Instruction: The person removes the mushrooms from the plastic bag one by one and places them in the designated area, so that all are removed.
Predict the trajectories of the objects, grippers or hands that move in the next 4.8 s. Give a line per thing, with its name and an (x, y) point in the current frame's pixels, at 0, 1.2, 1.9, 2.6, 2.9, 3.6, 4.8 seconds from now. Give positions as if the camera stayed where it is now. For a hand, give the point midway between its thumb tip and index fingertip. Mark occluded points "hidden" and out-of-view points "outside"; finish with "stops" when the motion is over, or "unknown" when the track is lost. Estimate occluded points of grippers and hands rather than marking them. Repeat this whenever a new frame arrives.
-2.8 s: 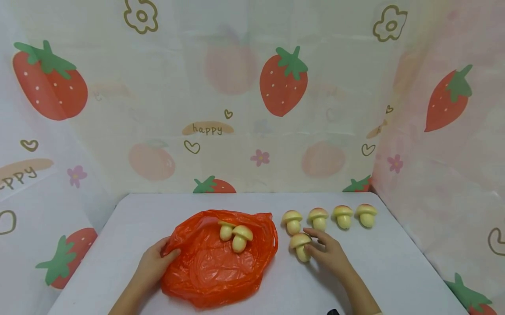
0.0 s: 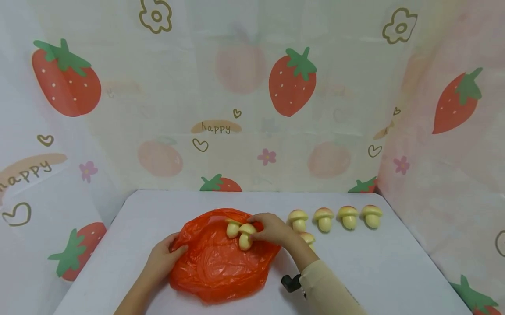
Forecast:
yellow toy mushroom: (247, 235) (246, 233) (262, 226) (285, 224) (295, 228) (316, 231) (333, 236)
right hand: (245, 224) (245, 221) (260, 216) (281, 214) (291, 218) (311, 221) (327, 225)

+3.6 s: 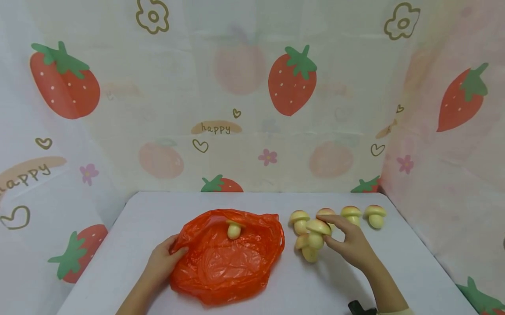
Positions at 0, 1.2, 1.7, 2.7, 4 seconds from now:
yellow toy mushroom: (317, 232) (336, 237) (339, 239) stops
right hand: (312, 222) (329, 226) stops

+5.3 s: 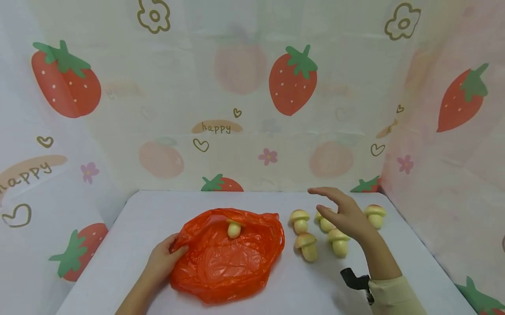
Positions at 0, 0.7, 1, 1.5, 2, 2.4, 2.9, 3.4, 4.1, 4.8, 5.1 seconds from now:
yellow toy mushroom: (234, 227) (234, 227) (234, 227) (234, 227) (234, 227) (234, 228) (234, 226) (235, 225) (237, 225) (232, 220) (236, 217)
right hand: (306, 196) (256, 182) (240, 193) (225, 210) (230, 212) (223, 217) (230, 213) (232, 214) (234, 215) (230, 211) (233, 207)

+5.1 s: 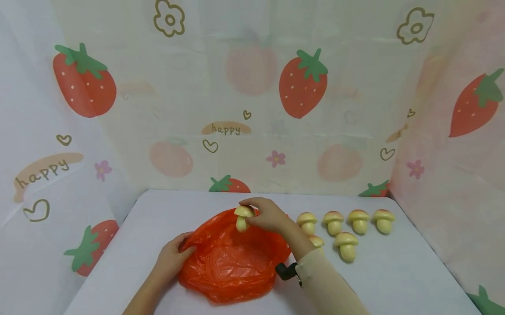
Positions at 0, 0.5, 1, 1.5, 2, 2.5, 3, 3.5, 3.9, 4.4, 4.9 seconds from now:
yellow toy mushroom: (243, 218) (251, 217) (262, 220) (278, 222) (291, 224) (306, 223) (323, 225) (337, 225) (348, 227) (370, 230) (370, 239)
right hand: (241, 208) (249, 208) (259, 211) (274, 214) (285, 215) (300, 214) (316, 216) (331, 216) (341, 218) (360, 221) (361, 229)

